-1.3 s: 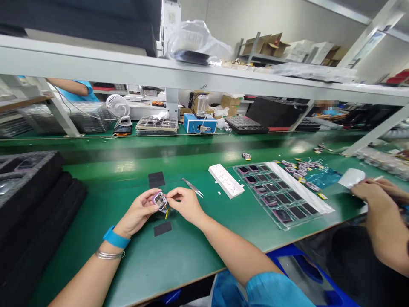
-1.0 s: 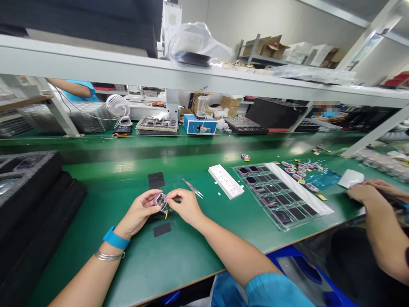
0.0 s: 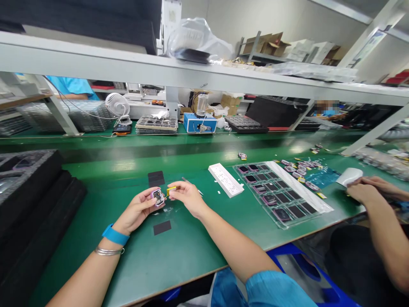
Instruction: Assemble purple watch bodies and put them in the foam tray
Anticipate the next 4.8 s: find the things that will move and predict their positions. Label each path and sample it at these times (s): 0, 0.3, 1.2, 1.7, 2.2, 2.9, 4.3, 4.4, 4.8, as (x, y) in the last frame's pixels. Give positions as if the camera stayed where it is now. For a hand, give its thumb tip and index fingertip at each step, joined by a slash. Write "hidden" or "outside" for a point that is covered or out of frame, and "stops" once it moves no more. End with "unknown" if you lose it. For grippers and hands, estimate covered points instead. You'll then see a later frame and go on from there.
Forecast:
purple watch body with yellow battery: (158, 198) (166, 206) (159, 206) (160, 213) (159, 214) (157, 208) (160, 207) stops
left hand: (158, 198)/(159, 188) (166, 207)/(169, 195) (163, 202)/(165, 201) (164, 209)/(166, 207) (165, 209)/(167, 208) (162, 203)/(163, 201) (164, 204)/(167, 200) stops
right hand: (169, 194)/(169, 188) (168, 197)/(163, 192) (170, 216)/(167, 217) (168, 224)/(167, 221) (168, 219)/(168, 220) (162, 204)/(165, 204) (163, 198)/(166, 198) (164, 197)/(166, 198) (161, 201)/(161, 202)

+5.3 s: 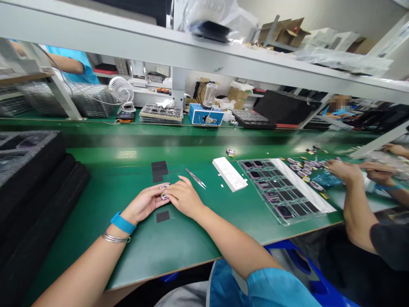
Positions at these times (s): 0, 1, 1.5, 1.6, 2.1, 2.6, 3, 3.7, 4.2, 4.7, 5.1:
purple watch body with yellow battery: (165, 194) (169, 195) (167, 191) (160, 183) (150, 182) hidden outside hidden hidden hidden hidden
purple watch body with yellow battery: (230, 153) (230, 153) (230, 153) (230, 153) (230, 153) (230, 153) (230, 153) (230, 153) (209, 146) (167, 185) (164, 189)
left hand: (164, 189)/(169, 184) (174, 197)/(177, 189) (170, 192)/(174, 183) (162, 182)/(164, 172) (162, 186)/(153, 174) unknown
right hand: (166, 194)/(163, 196) (164, 206)/(160, 184) (165, 199)/(164, 180) (172, 185)/(173, 173) (176, 183)/(174, 180) (174, 185)/(173, 183) (174, 186)/(173, 183) (223, 139)/(221, 138) (205, 149)/(207, 147) (162, 192)/(168, 182) (172, 188)/(171, 187)

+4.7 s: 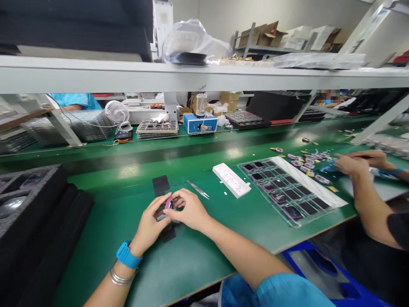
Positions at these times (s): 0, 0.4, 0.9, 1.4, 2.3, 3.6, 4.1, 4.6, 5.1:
purple watch body with yellow battery: (169, 205) (165, 209) (163, 210) (165, 210) (165, 209) (166, 209) (168, 210) (168, 217) (168, 220)
left hand: (173, 214)/(171, 194) (166, 214)/(166, 197) (169, 217)/(162, 197) (170, 218)/(162, 199) (164, 212)/(164, 199) (169, 215)/(166, 200) (171, 216)/(168, 201) (169, 219)/(172, 205) (170, 219)/(173, 207)
right hand: (165, 213)/(170, 201) (174, 207)/(173, 206) (169, 214)/(169, 214) (169, 213)/(169, 213) (234, 172)/(231, 173) (173, 207)/(172, 210) (173, 209)/(171, 214) (171, 210)/(170, 211) (170, 211)/(167, 210)

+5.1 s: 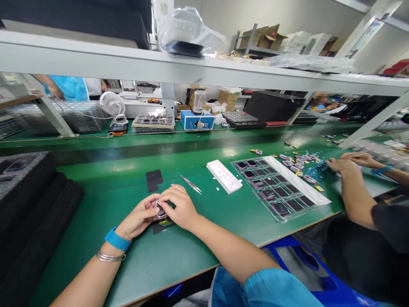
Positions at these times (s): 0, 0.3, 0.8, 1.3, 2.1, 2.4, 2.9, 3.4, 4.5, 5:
purple watch body with yellow battery: (159, 210) (151, 197) (161, 207) (155, 206) (152, 214) (151, 215) (154, 207) (155, 208) (158, 207) (159, 207)
left hand: (161, 208)/(165, 198) (150, 198)/(151, 188) (161, 205)/(164, 196) (160, 204)/(162, 199) (157, 210)/(160, 205) (157, 211)/(160, 206) (160, 203)/(159, 200) (164, 202)/(164, 201) (164, 203)/(164, 197) (165, 206)/(164, 199)
right hand: (161, 201)/(159, 200) (157, 213)/(156, 200) (165, 197)/(159, 194) (166, 196)/(163, 194) (163, 220)/(163, 222) (163, 221)/(164, 223) (163, 208)/(167, 206) (162, 210)/(163, 200) (161, 205)/(166, 193) (162, 198)/(163, 197)

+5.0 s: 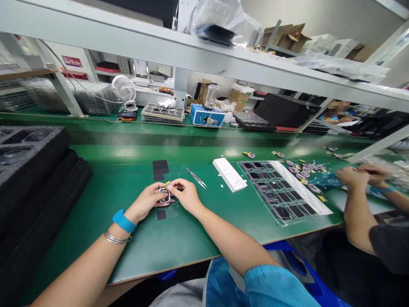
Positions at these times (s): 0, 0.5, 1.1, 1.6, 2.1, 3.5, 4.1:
purple watch body with yellow battery: (165, 195) (164, 191) (164, 189) (166, 192) (165, 192) (160, 187) (158, 182)
left hand: (171, 194)/(170, 188) (163, 190)/(168, 184) (168, 190)/(171, 182) (172, 192)/(175, 187) (172, 193)/(175, 187) (168, 194)/(166, 180) (163, 187)/(163, 175)
right hand: (168, 187)/(169, 186) (166, 190)/(162, 190) (166, 194)/(166, 178) (164, 199)/(163, 182) (163, 199)/(162, 182) (174, 186)/(171, 179) (175, 187)/(171, 182)

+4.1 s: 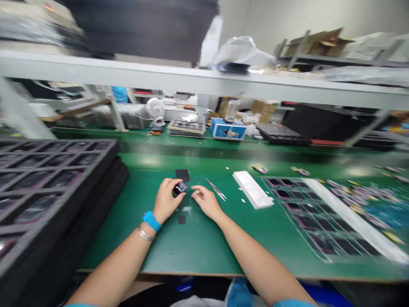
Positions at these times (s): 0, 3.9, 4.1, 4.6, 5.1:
purple watch body with yellow battery: (261, 170) (206, 192) (206, 191) (200, 189) (184, 188)
left hand: (184, 193)/(184, 182) (185, 197)/(184, 184) (186, 197)/(184, 184) (188, 200)/(188, 184) (189, 202)/(189, 185)
right hand: (194, 196)/(191, 190) (186, 195)/(188, 194) (187, 196)/(187, 195) (189, 197)/(189, 196) (190, 196)/(189, 197)

